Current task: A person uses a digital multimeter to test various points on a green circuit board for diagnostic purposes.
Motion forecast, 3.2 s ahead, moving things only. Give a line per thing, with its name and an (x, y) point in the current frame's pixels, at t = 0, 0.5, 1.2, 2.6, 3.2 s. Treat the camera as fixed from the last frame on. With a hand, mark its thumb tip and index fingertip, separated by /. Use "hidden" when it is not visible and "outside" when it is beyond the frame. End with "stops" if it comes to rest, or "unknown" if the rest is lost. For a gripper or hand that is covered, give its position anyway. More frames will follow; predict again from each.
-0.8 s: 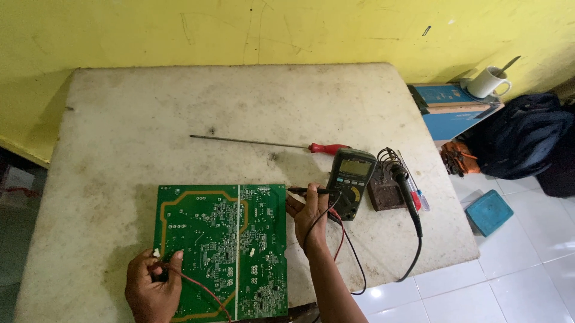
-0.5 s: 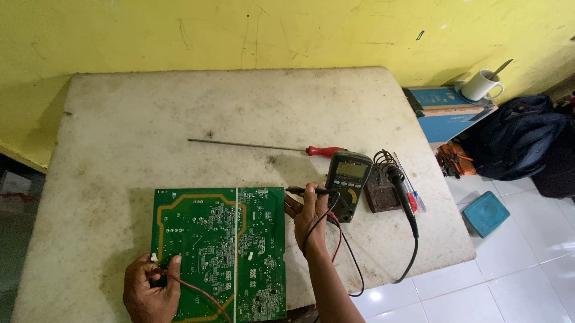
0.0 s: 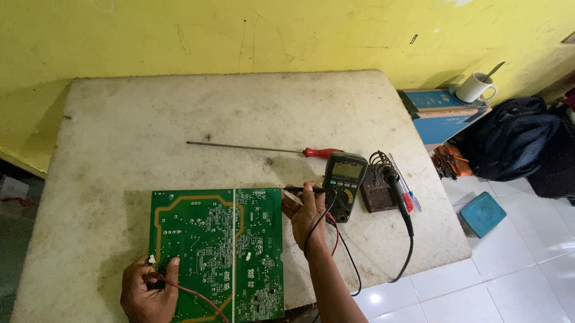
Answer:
red multimeter probe with lead: (155, 277) (155, 276) (156, 274) (161, 262) (161, 268)
black multimeter probe with lead: (304, 189) (307, 194) (310, 190) (287, 197) (263, 206)
right hand: (308, 185)/(305, 188) (285, 198)/(300, 193) (305, 192)/(299, 192) (286, 197)/(282, 192) (241, 258)/(271, 217)

